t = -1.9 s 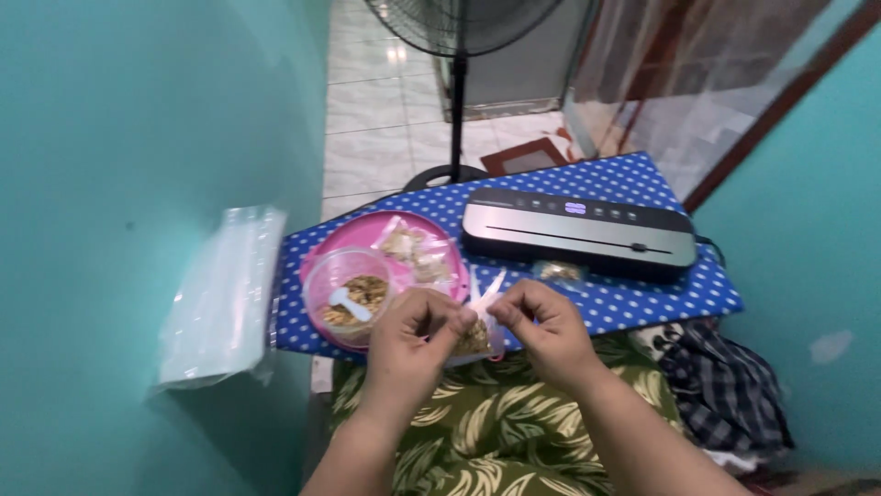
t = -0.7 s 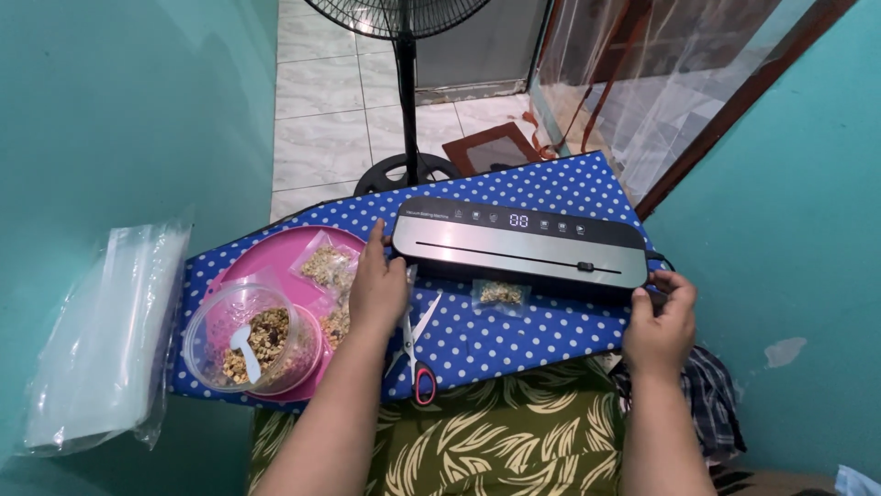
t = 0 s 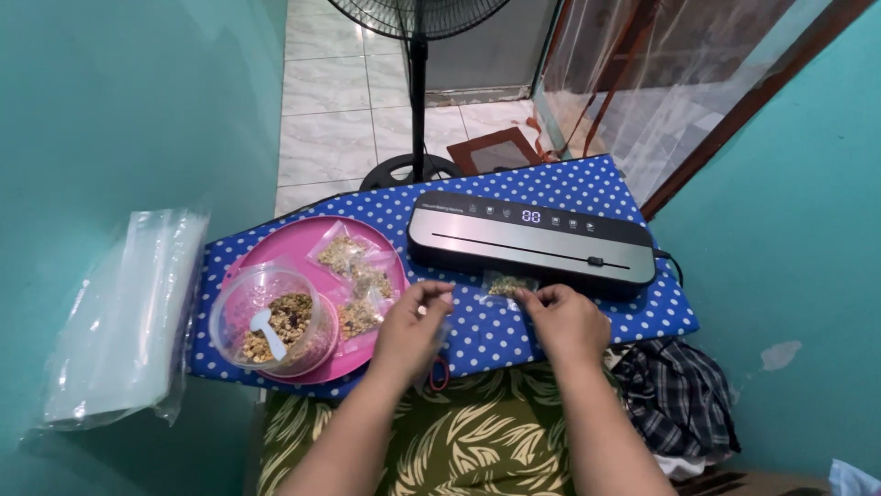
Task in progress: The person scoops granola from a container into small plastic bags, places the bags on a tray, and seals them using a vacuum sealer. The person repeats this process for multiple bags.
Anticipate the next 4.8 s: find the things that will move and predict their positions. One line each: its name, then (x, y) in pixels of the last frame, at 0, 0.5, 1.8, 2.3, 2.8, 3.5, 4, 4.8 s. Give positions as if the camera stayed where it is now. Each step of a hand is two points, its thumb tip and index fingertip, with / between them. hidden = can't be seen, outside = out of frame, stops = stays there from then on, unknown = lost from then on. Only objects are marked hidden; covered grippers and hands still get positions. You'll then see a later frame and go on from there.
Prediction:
small clear bag of granola: (508, 287) (484, 315) (373, 253) (365, 284) stops
small clear bag of granola: (426, 327) (436, 378) (385, 388) (381, 383) (384, 368) (412, 340) (418, 334) (503, 323)
left hand: (449, 299)/(450, 287) (458, 310)/(463, 310) (377, 322)/(399, 343) (381, 333)/(394, 344) (380, 349)/(389, 308) (255, 346)/(239, 330) (255, 287)/(236, 277) (333, 257)/(349, 248)
right hand: (516, 293)/(541, 302) (511, 319)/(513, 319) (394, 255)/(402, 234) (359, 316)/(369, 272) (369, 266)/(369, 253) (432, 314)/(430, 316) (441, 307)/(437, 299) (532, 306)/(532, 286)

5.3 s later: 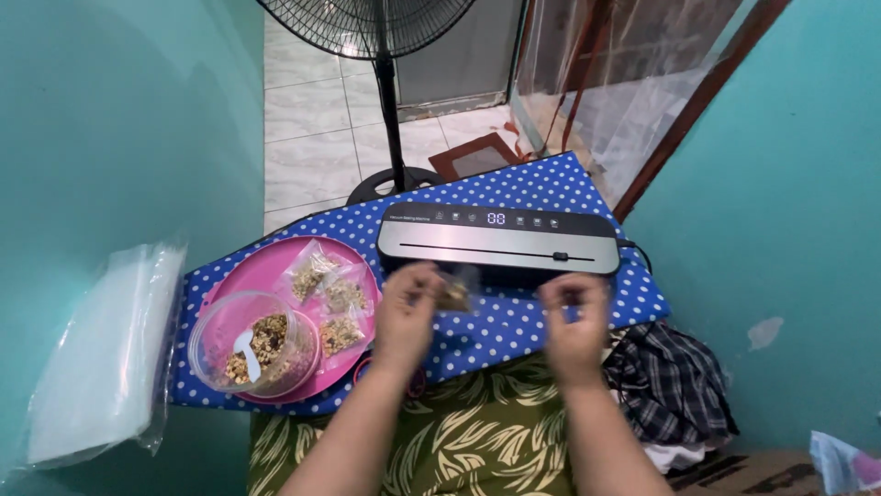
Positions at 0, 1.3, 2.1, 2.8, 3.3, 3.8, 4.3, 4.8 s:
black and silver vacuum sealer: (497, 242) (482, 245) (478, 228) stops
small clear bag of granola: (454, 292) (426, 297) (463, 310) (488, 294) (494, 288) (493, 291) (456, 290) (441, 295)
left hand: (436, 282)/(437, 286) (413, 280)/(414, 280) (451, 288)/(455, 290) (474, 277)/(459, 267) (483, 272)/(465, 261) (451, 277)/(444, 262) (460, 306)/(458, 285) (419, 293)/(415, 295)
right hand: (544, 290)/(559, 289) (586, 218)/(597, 198) (590, 208)/(605, 204) (509, 280)/(526, 275) (514, 273)/(523, 274) (515, 275)/(528, 268) (481, 274)/(483, 278) (462, 286)/(459, 286)

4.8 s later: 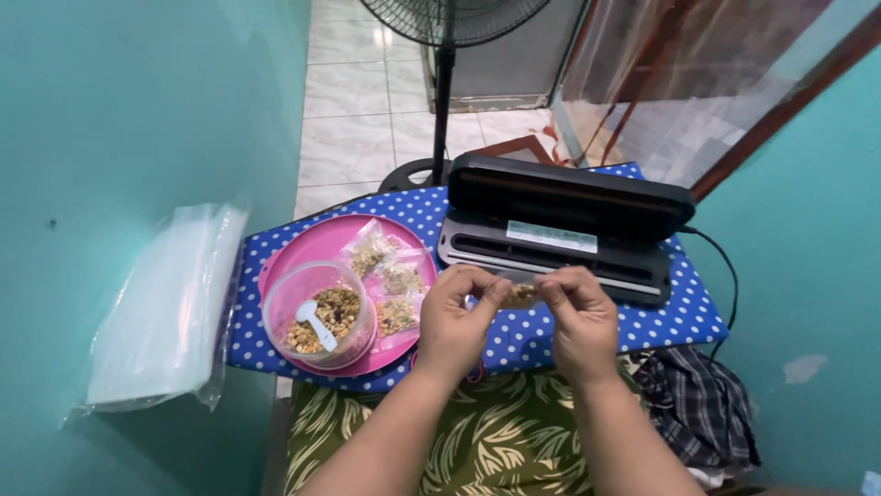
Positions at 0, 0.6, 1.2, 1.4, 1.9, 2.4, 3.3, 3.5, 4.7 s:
small clear bag of granola: (520, 292) (575, 296) stops
small empty clear plastic bag: hidden hidden (508, 260) (510, 269) (522, 272) (526, 277) (522, 284) stops
left hand: (506, 287)/(498, 288) (564, 279)/(556, 263) (508, 270)/(516, 225) (503, 268)/(489, 225) (505, 282)/(477, 240) (522, 310)/(533, 272) (533, 342)/(538, 284) (533, 343)/(549, 287) (541, 342)/(541, 281)
right hand: (546, 286)/(542, 285) (599, 287)/(620, 294) (601, 288)/(617, 285) (590, 292)/(605, 281) (547, 287)/(561, 279) (546, 295)/(545, 285) (629, 257)/(632, 241) (598, 239)/(627, 166) (567, 294)/(558, 275)

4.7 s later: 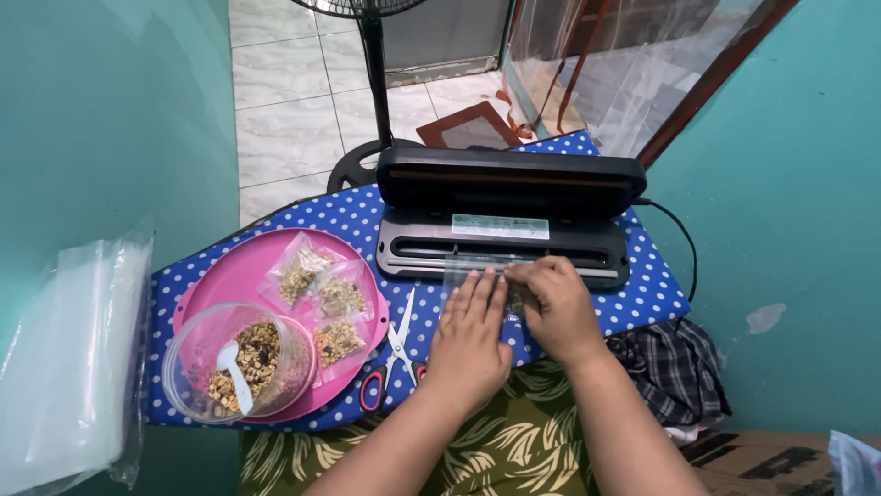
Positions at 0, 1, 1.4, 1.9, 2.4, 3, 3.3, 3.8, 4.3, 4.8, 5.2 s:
black and silver vacuum sealer: (507, 219) (507, 219) (506, 219) (508, 233) (514, 233) stops
small clear bag of granola: (524, 291) (533, 292) (537, 293) (541, 292) (544, 296) (547, 295) (544, 296) (542, 292) stops
small empty clear plastic bag: (472, 280) (472, 284) (474, 285) (477, 285) (478, 287) (481, 285) (480, 288) (480, 287) (477, 288) (483, 290) (484, 297)
left hand: (501, 342)/(495, 277) (506, 344)/(519, 284) (506, 345)/(520, 284) (512, 346)/(525, 285) (516, 342)/(530, 281) (518, 343)/(530, 282) (520, 342)/(530, 281) (521, 345)/(534, 294) (519, 346)/(533, 296) (517, 333)/(523, 290) (489, 333)/(481, 298)
right hand: (523, 290)/(511, 271) (586, 234)/(591, 210) (568, 191)/(576, 150) (577, 232)/(583, 203) (574, 277)/(578, 253) (577, 270)/(584, 241) (575, 281)/(578, 259) (584, 278)/(592, 256) (562, 289)/(570, 298) (561, 290)/(583, 287) (528, 320)/(548, 300)

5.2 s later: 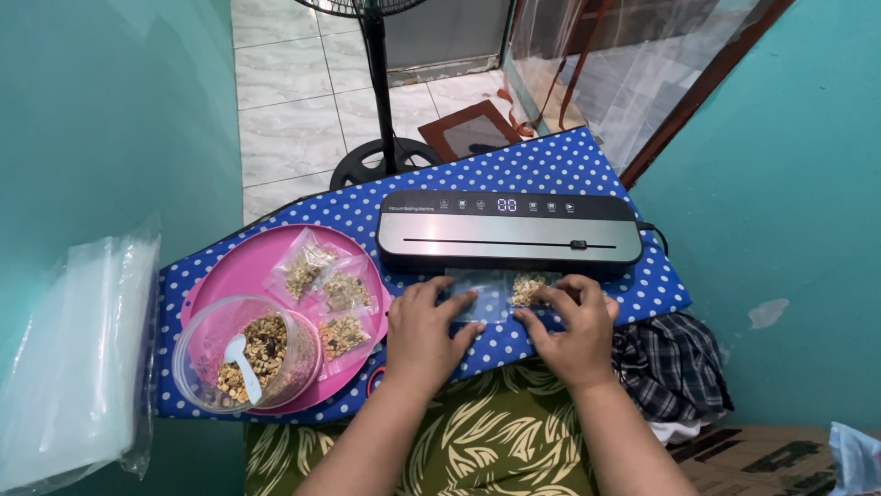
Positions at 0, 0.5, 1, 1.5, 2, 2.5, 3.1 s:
left hand: (479, 329)/(472, 296) (454, 294)/(432, 251) (434, 286)/(396, 229) stops
right hand: (518, 317)/(537, 297) (599, 275)/(602, 268) (610, 249)/(615, 256) (586, 242)/(589, 228) (642, 237)/(664, 217) (492, 244)/(493, 225) (462, 225)/(463, 209)

